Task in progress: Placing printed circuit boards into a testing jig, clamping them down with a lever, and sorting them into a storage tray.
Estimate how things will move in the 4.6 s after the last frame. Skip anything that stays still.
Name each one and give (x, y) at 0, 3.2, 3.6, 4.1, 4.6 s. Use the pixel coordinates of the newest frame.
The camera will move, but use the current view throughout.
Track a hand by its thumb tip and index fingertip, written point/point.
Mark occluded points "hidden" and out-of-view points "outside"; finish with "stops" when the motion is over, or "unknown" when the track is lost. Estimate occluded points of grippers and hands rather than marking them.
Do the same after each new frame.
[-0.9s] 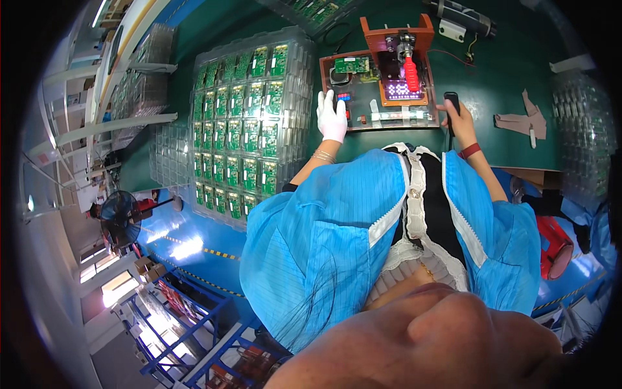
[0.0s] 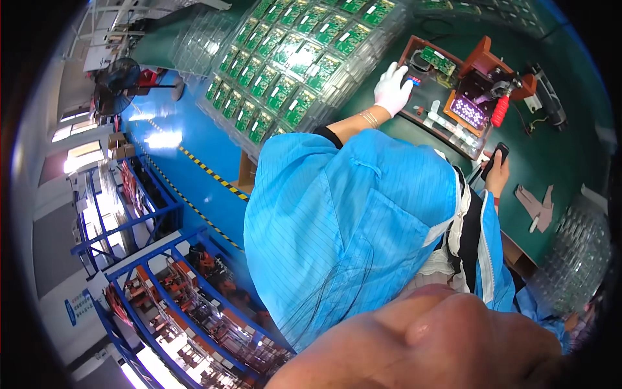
left hand: (410, 86)/(404, 69) (407, 86)/(404, 69) (405, 84)/(402, 68) (372, 105)/(375, 99) (374, 90)/(376, 84)
right hand: (499, 152)/(494, 151) (500, 161)/(498, 154) (494, 162)/(498, 152) (502, 155)/(506, 146) (500, 156)/(506, 149)

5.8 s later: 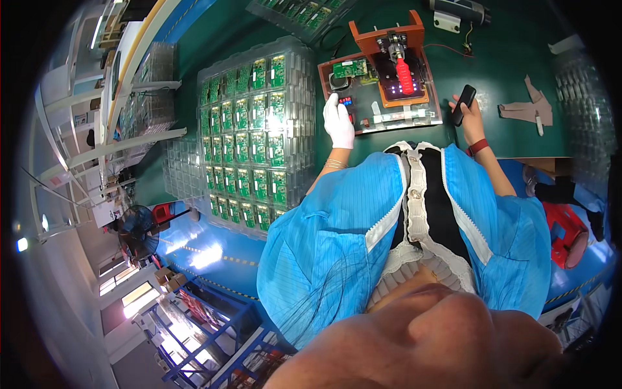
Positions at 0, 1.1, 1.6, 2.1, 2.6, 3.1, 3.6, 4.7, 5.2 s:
black handheld remote: (464, 104) (400, 151) stops
left hand: (341, 107)/(336, 96) (375, 126)/(375, 112) (379, 129)/(381, 117) (385, 130)/(386, 116) (386, 131)/(388, 114) (381, 135)/(380, 116) (378, 138)/(378, 117) unknown
right hand: (463, 105)/(462, 94) (418, 139)/(414, 123) (415, 137)/(412, 121) (415, 136)/(413, 120) stops

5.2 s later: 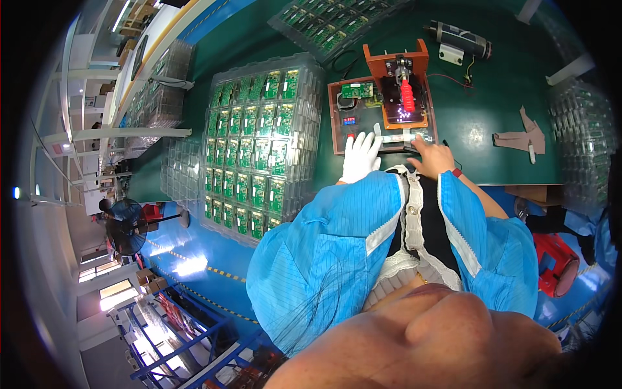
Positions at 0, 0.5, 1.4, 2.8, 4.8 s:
black handheld remote: (397, 151) (397, 151) (397, 151) (431, 147) (430, 145)

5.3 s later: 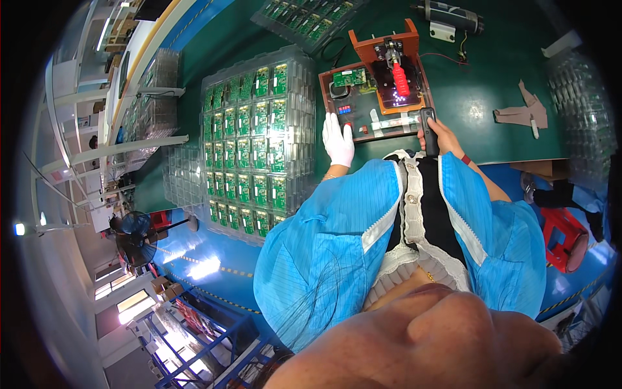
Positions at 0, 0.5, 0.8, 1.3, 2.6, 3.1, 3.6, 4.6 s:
black handheld remote: (429, 130) (432, 130) (443, 126) (444, 121) (438, 128) (470, 96) (409, 104) (402, 19)
red-handled toggle clamp lever: (400, 80) (400, 80) (400, 80) (400, 80) (400, 80) (400, 80) (402, 71) (392, 8)
right hand: (430, 120)/(422, 119) (432, 117)/(422, 118) (444, 112)/(436, 112) (439, 125)/(442, 111) (435, 133)/(431, 118) (456, 93)/(459, 81) (408, 96)/(401, 86) outside

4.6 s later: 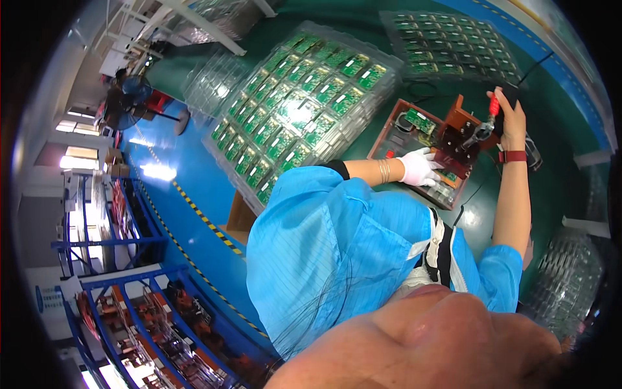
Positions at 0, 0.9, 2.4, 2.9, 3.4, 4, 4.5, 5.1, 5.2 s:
black handheld remote: (499, 119) (507, 102) (514, 94) (510, 94) (515, 106) (514, 107) (506, 94) (500, 95) (501, 96)
red-handled toggle clamp lever: (495, 103) (496, 103) (504, 99) (499, 98) (505, 117) (505, 122) (488, 103) (477, 94) (477, 95)
green printed circuit board: (444, 167) (444, 162) (313, 127) (265, 134) (311, 47) (341, 55) stops
green printed circuit board: (420, 122) (420, 122) (420, 122) (420, 122) (420, 122) (420, 122) (424, 124) (424, 146) (424, 146)
left hand: (435, 183)/(439, 175) (441, 173)/(449, 162) (304, 139)/(307, 128) (255, 140)/(255, 131) (299, 52)/(300, 48) (337, 50)/(341, 45) (414, 125)/(423, 118) (421, 153)/(429, 149) (421, 152)/(428, 148)
right hand: (499, 92)/(495, 89) (500, 90)/(496, 90) (502, 88)/(500, 88) (501, 87)/(498, 88) (506, 97)/(504, 97) (506, 98)/(502, 98) (496, 88)/(491, 91) (488, 85)/(484, 89) (488, 84)/(484, 90)

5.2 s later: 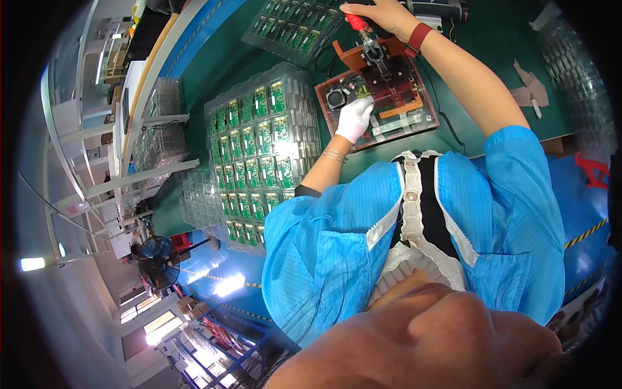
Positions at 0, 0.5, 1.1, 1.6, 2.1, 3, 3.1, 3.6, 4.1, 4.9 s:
black handheld remote: (362, 3) hidden hidden outside outside outside outside outside outside outside
red-handled toggle clamp lever: (355, 20) (353, 22) (354, 22) (362, 19) (366, 17) (377, 16) (376, 18) (377, 16) (380, 15) (370, 23)
green printed circuit board: (247, 107) (247, 107) (247, 107) (247, 107) (247, 107) (238, 109) (237, 110) (231, 110) (234, 107) hidden
green printed circuit board: (367, 103) (364, 103) (382, 103) (347, 87) (352, 82) (343, 88) stops
left hand: (371, 109)/(373, 100) (367, 108)/(368, 99) (394, 113)/(393, 96) (353, 102)/(350, 90) (351, 91)/(350, 78) (244, 114)/(239, 115) (243, 114)/(238, 116) (243, 113)/(239, 114) (246, 110)/(245, 109) (218, 116)/(220, 114)
right hand: (341, 9)/(346, 15) (341, 11)/(347, 18) (342, 10)/(347, 16) (350, 7)/(351, 11) (353, 5)/(357, 9) (363, 3)/(364, 5) (362, 2)/(364, 5) (362, 2)/(365, 5) (366, 1)/(368, 3) (359, 9)/(363, 9)

